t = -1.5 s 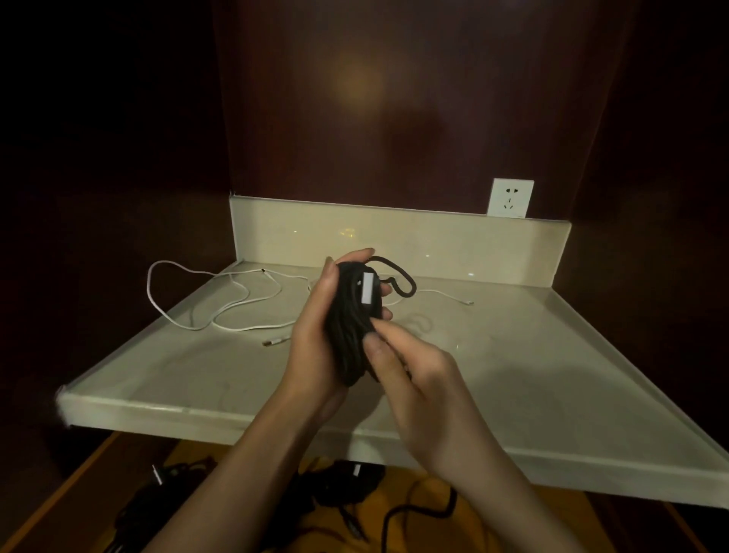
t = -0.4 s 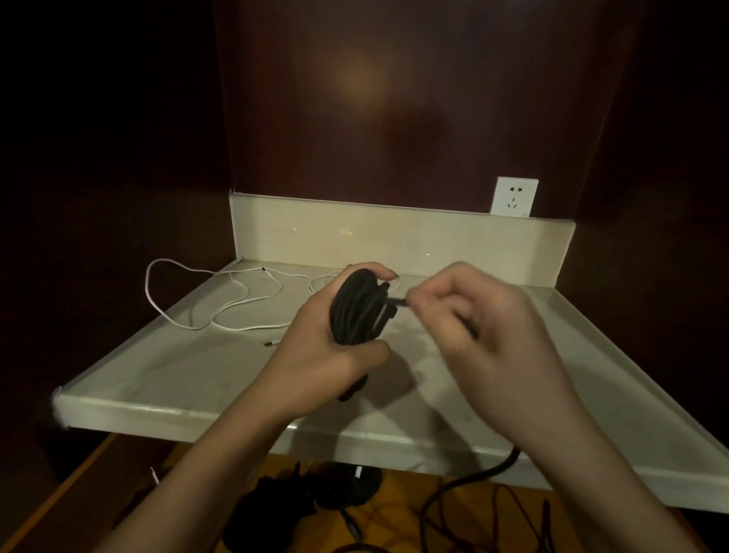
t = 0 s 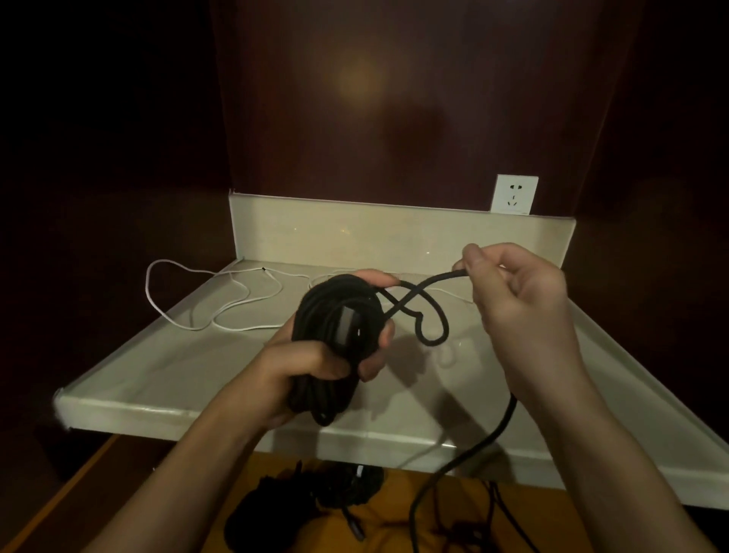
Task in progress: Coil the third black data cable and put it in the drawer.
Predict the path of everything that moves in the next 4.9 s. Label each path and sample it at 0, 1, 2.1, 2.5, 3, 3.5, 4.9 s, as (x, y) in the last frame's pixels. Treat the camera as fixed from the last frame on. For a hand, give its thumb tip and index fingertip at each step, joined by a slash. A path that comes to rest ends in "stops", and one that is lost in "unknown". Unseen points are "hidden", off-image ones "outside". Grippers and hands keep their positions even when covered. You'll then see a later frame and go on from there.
black data cable: (338, 336) (348, 319) (350, 344) (353, 341) (342, 319) (376, 329) (442, 333)
left hand: (352, 373)/(408, 302) (383, 347)/(383, 263) (362, 319)/(395, 291) (359, 316)/(392, 279) (343, 276)/(363, 270) (396, 280)/(412, 267) (453, 355)/(431, 260)
right hand: (470, 246)/(454, 273) (362, 370)/(347, 308) (416, 312)/(387, 337) (402, 336)/(388, 347) (375, 394)/(360, 438) (370, 423)/(393, 469) (471, 298)/(449, 303)

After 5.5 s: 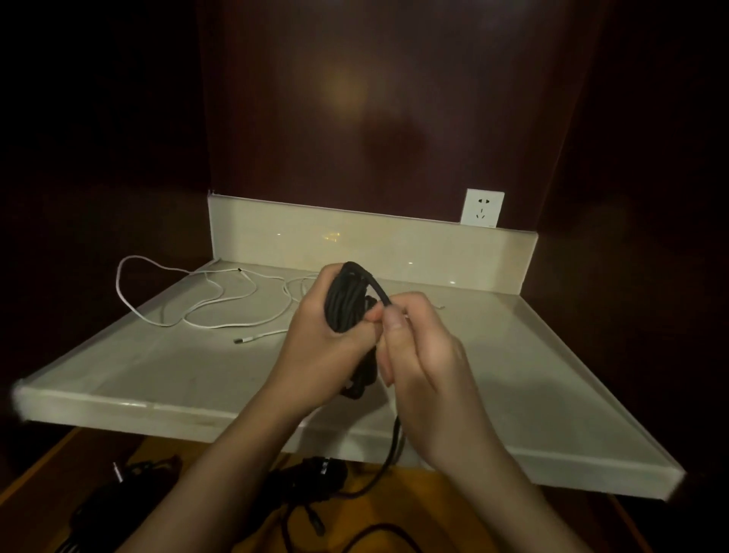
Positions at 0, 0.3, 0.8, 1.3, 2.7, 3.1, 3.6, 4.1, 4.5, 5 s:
black data cable: (350, 308) (343, 322) (347, 306) (343, 297) (354, 329) (345, 320) (343, 315) (382, 306) (360, 296) (363, 295)
left hand: (386, 311)/(378, 283) (366, 289)/(366, 267) (362, 259)/(386, 264) (326, 249)/(374, 241) (366, 291)/(383, 287) (332, 267)/(379, 277) (315, 279)/(357, 271) (367, 289)/(372, 244) (351, 243)/(372, 261) (342, 248)/(361, 260)
right hand: (384, 303)/(366, 324) (379, 319)/(377, 341) (412, 316)/(397, 290) (389, 327)/(373, 289) (378, 292)/(381, 281) (386, 282)/(385, 288) (321, 336)/(340, 282) (401, 277)/(386, 258) (360, 267)/(348, 258) (400, 231)/(344, 249)

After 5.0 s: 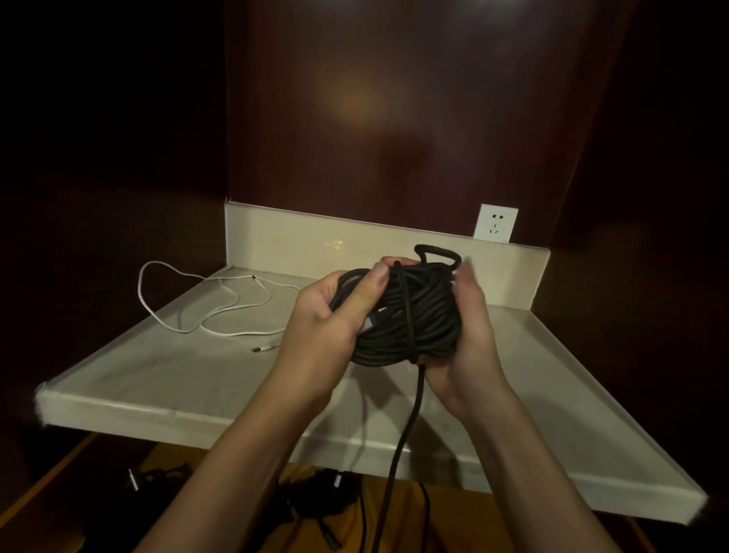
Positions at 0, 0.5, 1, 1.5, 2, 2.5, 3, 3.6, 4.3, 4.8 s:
black data cable: (402, 311) (376, 294) (361, 363) (394, 353) (386, 321) (373, 315) (373, 370) (395, 423) (371, 293) (322, 297)
left hand: (384, 265)/(397, 276) (343, 255)/(345, 269) (385, 324)/(361, 310) (384, 295)/(399, 321) (352, 280)/(361, 294) (355, 282)/(341, 287) (391, 315)/(363, 315) (409, 329)/(405, 358) (326, 254)/(350, 264) (301, 267)/(293, 269)
right hand: (447, 252)/(382, 265) (373, 339)/(358, 362) (376, 391)/(392, 382) (401, 320)/(390, 334) (361, 357)/(355, 376) (355, 379)/(357, 402) (382, 407)/(432, 398) (399, 327)/(392, 371) (370, 326)/(365, 356) (336, 393)/(347, 405)

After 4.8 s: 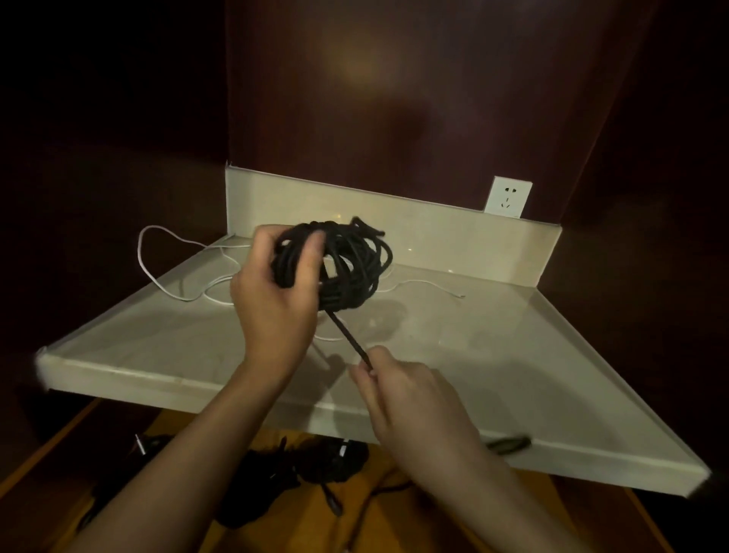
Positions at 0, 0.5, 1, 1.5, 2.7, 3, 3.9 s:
black data cable: (337, 265) (397, 393) (405, 332) (386, 268) (369, 257) (369, 257) (416, 339)
left hand: (316, 231)/(307, 234) (432, 333)/(416, 342) (404, 268)/(416, 300) (344, 209)/(389, 219) (317, 215)/(342, 241) (320, 219)/(341, 240) (418, 267)/(423, 295)
right hand: (350, 364)/(360, 376) (422, 299)/(459, 297) (425, 292)/(423, 315) (388, 322)/(379, 327) (389, 303)/(378, 339) (377, 331)/(365, 363) (459, 280)/(447, 311)

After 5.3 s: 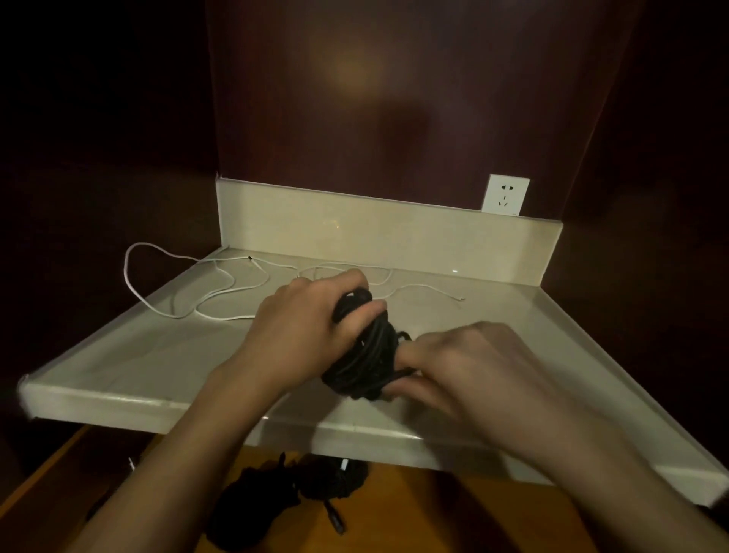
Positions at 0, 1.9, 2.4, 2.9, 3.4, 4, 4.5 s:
black data cable: (364, 353) (351, 355) (346, 335) (333, 317) (338, 300) (327, 294) (356, 328)
right hand: (380, 392)/(388, 383) (398, 328)/(406, 318) (406, 296)/(402, 322) (373, 329)/(371, 303) (352, 306)/(382, 250) (386, 299)/(387, 312) (413, 312)/(398, 321)

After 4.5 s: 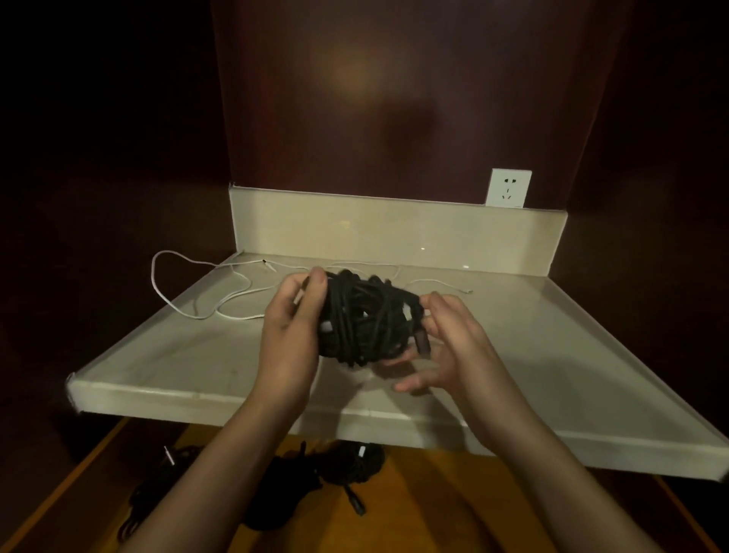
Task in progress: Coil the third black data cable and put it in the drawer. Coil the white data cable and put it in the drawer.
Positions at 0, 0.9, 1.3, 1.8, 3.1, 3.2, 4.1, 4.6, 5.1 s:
black data cable: (364, 317) (432, 497) (442, 512) (438, 525) (455, 500) stops
white data cable: (245, 291) (245, 291) (245, 291) (245, 291) (290, 289) (290, 288) (413, 233) (425, 215) (391, 273)
left hand: (317, 268)/(336, 285) (416, 464)/(414, 465) (418, 494)/(413, 480) (427, 499)/(416, 490) (294, 323)/(287, 318) (299, 328)/(292, 318) (443, 222)/(468, 235) (371, 163)/(443, 160) (306, 140)/(361, 134)
right hand: (416, 300)/(403, 310) (466, 474)/(459, 484) (467, 481)/(469, 491) (454, 484)/(458, 490) (342, 320)/(353, 317) (344, 316)/(353, 314) (452, 212)/(450, 206) (446, 260)/(434, 267) (396, 319)/(390, 344)

